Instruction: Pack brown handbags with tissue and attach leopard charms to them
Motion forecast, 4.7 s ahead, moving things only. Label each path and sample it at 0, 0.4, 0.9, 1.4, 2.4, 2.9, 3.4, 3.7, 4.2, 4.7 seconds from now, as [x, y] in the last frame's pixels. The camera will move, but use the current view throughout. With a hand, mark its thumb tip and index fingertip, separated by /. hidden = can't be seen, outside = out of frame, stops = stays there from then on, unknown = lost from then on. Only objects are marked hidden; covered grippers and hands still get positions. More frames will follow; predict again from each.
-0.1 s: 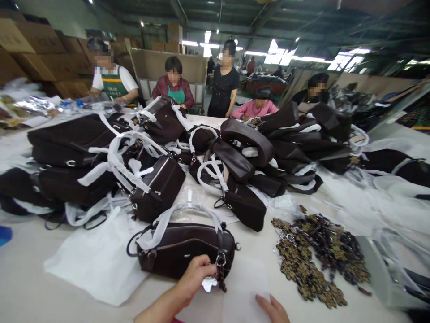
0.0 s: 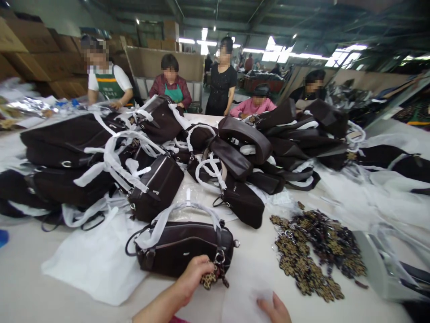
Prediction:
leopard charm with beaded tassel: [209, 280] [209, 279] [211, 276] [210, 273] [215, 273] [218, 274] [217, 275] [217, 276] [218, 276] [219, 282]
white tissue sheet: hidden [235, 306] [235, 306] [235, 306] [253, 292] [252, 282] [260, 293] [266, 302] [252, 311] [254, 315]
left hand: [215, 268]/[212, 271] [216, 267]/[212, 270] [215, 267]/[214, 268] [218, 263]/[218, 264] [222, 268]/[217, 265] [224, 278]/[224, 267] unknown

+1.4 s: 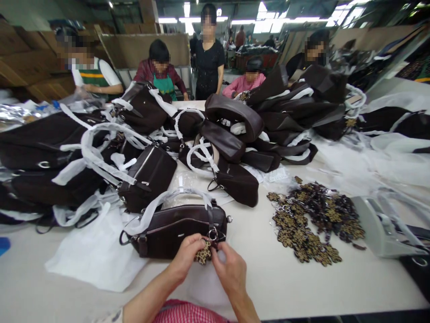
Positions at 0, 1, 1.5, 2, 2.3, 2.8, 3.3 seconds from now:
leopard charm with beaded tassel: [203, 254] [205, 253] [209, 253] [208, 255] [208, 256] [209, 255] [210, 261]
white tissue sheet: [207, 284] [232, 267] [230, 257] [234, 267] [237, 276] [225, 286] [235, 289]
left hand: [208, 244]/[210, 245] [212, 248]/[208, 245] [213, 257]/[215, 247] unknown
right hand: [215, 250]/[214, 252] [240, 260]/[230, 255] [224, 241]/[224, 241] unknown

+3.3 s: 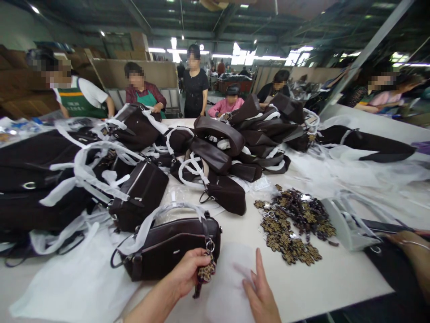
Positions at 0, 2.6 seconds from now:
leopard charm with beaded tassel: [206, 270] [201, 282]
white tissue sheet: [230, 283] [217, 314]
left hand: [213, 262]/[209, 258] [211, 276]/[206, 273]
right hand: [242, 278]/[252, 253] [270, 304]/[235, 281]

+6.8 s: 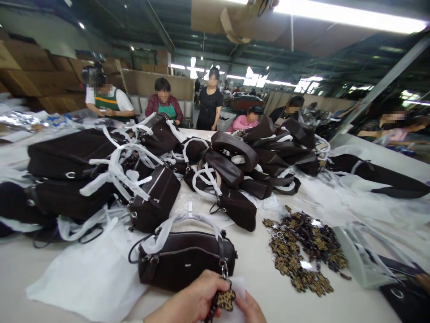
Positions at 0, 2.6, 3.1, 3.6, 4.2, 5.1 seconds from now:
leopard charm with beaded tassel: [226, 299] [227, 305] outside [221, 298] [222, 305] [219, 300]
white tissue sheet: [233, 303] [236, 294] [226, 311] [230, 316] [219, 299] [234, 311]
left hand: [229, 286]/[227, 285] [229, 288]/[225, 291] [228, 286]/[223, 293] [222, 283]/[220, 275] [223, 276]/[222, 275] [228, 282]/[223, 277]
right hand: [231, 290]/[224, 287] [229, 287]/[233, 284] [231, 299]/[229, 292] [242, 291]/[233, 288] [231, 279]/[228, 285] unknown

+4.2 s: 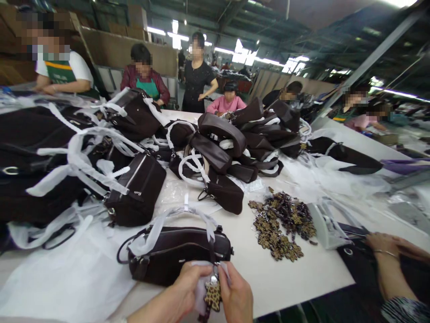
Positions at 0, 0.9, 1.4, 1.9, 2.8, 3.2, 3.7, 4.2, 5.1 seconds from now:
leopard charm with beaded tassel: [213, 294] [210, 289] [217, 287] [215, 287] [209, 291] [210, 292] [212, 293] [213, 294] hidden
white tissue sheet: [210, 289] [224, 298] [220, 309] [215, 303] [216, 306] [215, 305] [214, 304] [214, 309] [217, 313]
left hand: [213, 268]/[212, 265] [218, 271]/[214, 266] [219, 269]/[215, 269] [218, 268]/[214, 269] [214, 266]/[216, 266] [214, 266]/[216, 267] [214, 270]/[214, 269] [209, 282]/[207, 278] [220, 276]/[223, 272]

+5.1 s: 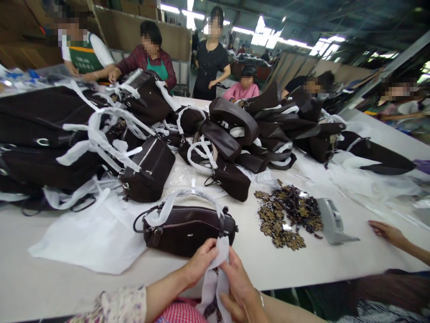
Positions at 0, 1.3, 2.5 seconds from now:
white tissue sheet: [216, 278] [219, 284] [213, 268]
left hand: [221, 248]/[223, 246] [230, 243]/[226, 250] [226, 261]/[229, 247]
right hand: [217, 256]/[217, 244] [219, 276]/[218, 274] [230, 245]/[231, 252]

